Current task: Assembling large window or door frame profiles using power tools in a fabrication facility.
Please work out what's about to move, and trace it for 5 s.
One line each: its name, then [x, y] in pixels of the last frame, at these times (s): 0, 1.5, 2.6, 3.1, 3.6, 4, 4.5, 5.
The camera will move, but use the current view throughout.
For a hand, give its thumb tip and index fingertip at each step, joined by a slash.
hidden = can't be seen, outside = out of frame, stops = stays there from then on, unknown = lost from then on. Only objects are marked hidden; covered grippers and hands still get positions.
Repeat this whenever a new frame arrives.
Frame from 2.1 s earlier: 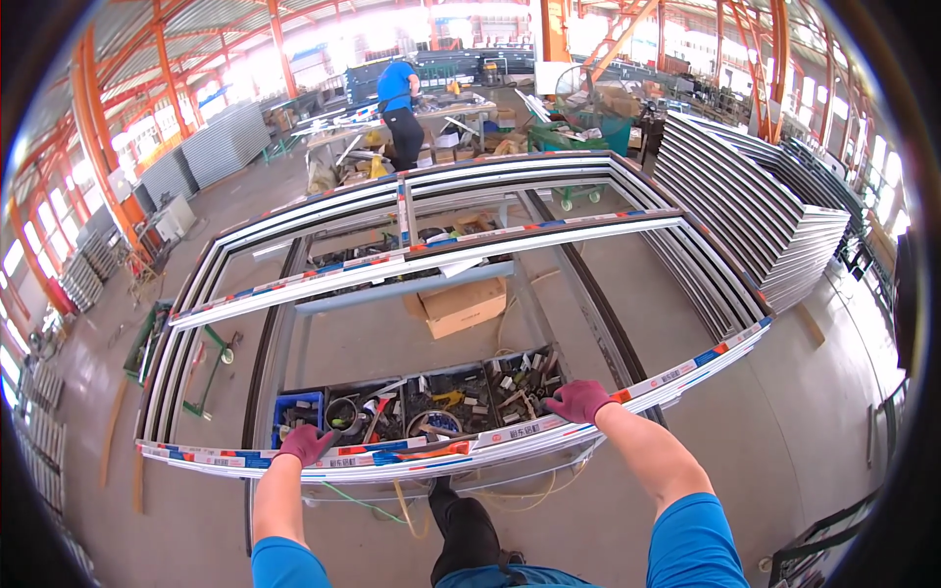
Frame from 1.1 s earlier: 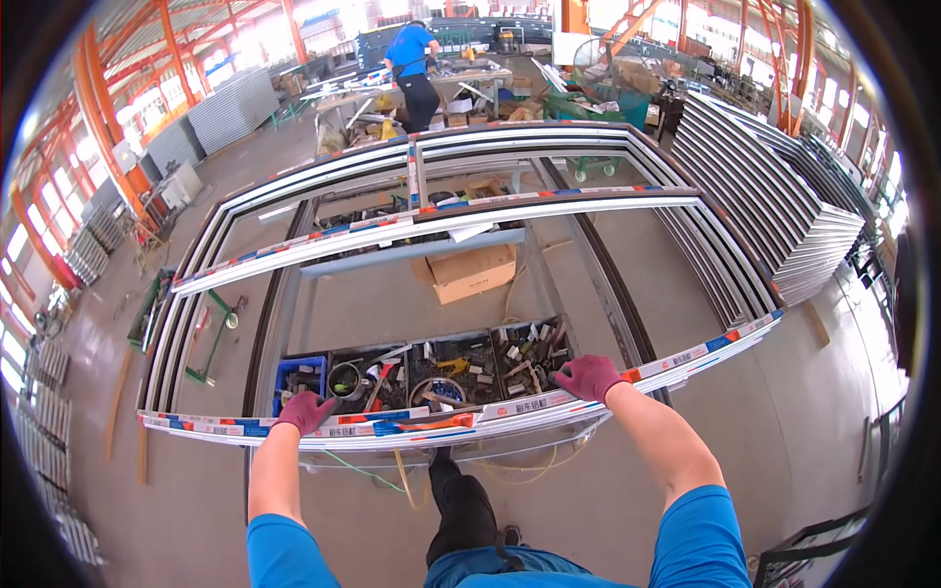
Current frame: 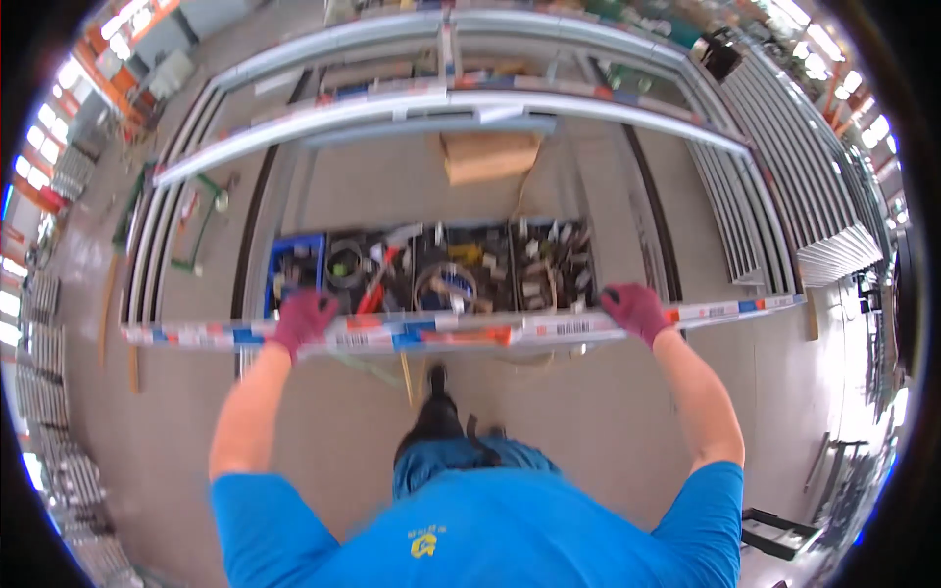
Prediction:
short aluminum mullion profile with printed tape: hidden outside outside outside [465, 53] [472, 38] [494, 84] [447, 142]
left hand: [341, 303]/[330, 301] [470, 146]/[475, 145] [434, 71]/[440, 83] [429, 49]/[411, 53] [481, 75]/[452, 66] [485, 102]/[465, 88] [500, 195]/[474, 170] [488, 213]/[462, 191]
right hand: [607, 299]/[613, 299] [602, 303]/[611, 296] [610, 305]/[616, 301] [608, 306]/[616, 300] [609, 313]/[617, 303] [607, 309]/[616, 296] [455, 266]/[498, 207] [452, 273]/[476, 236]

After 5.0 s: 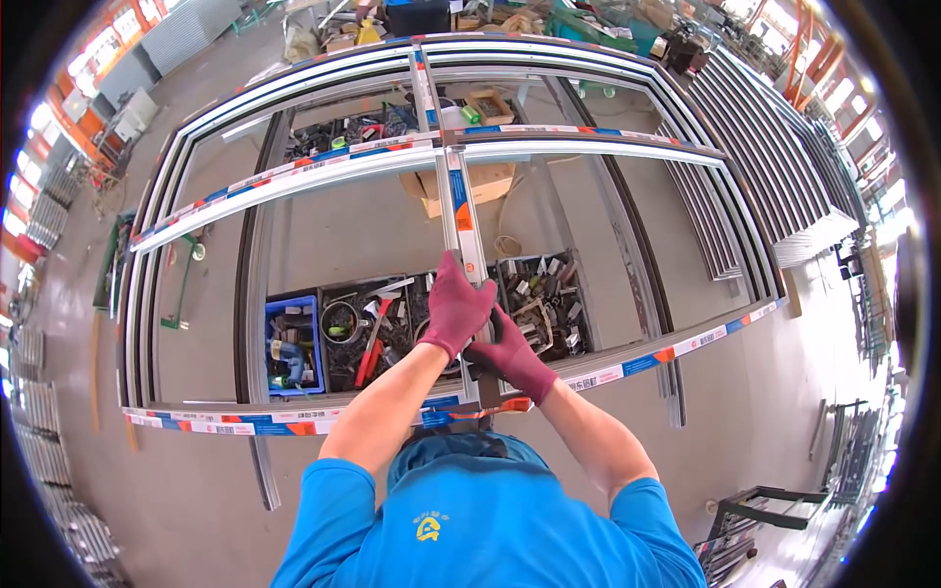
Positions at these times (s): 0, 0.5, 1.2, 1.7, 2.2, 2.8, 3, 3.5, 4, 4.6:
short aluminum mullion profile with printed tape: [468, 257] [455, 255] [498, 265] [515, 263] [504, 271] [478, 279] [482, 281] [482, 281] [462, 284] [457, 265]
left hand: [487, 283]/[459, 261] [488, 283]/[456, 260] [498, 395]/[495, 370] [493, 439]/[508, 397] [490, 440]/[510, 406] [432, 440]/[428, 398] [430, 441]/[426, 402] [432, 437]/[428, 400] [430, 440]/[428, 402] [443, 419]/[441, 370]
right hand: [462, 349]/[476, 303] [472, 345]/[483, 296] [512, 335]/[506, 292] [541, 328]/[534, 282] [524, 336]/[525, 292] [549, 283]/[522, 296] [588, 282]/[570, 295] [549, 280]/[508, 294] [459, 322]/[462, 329] [459, 330]/[468, 330]

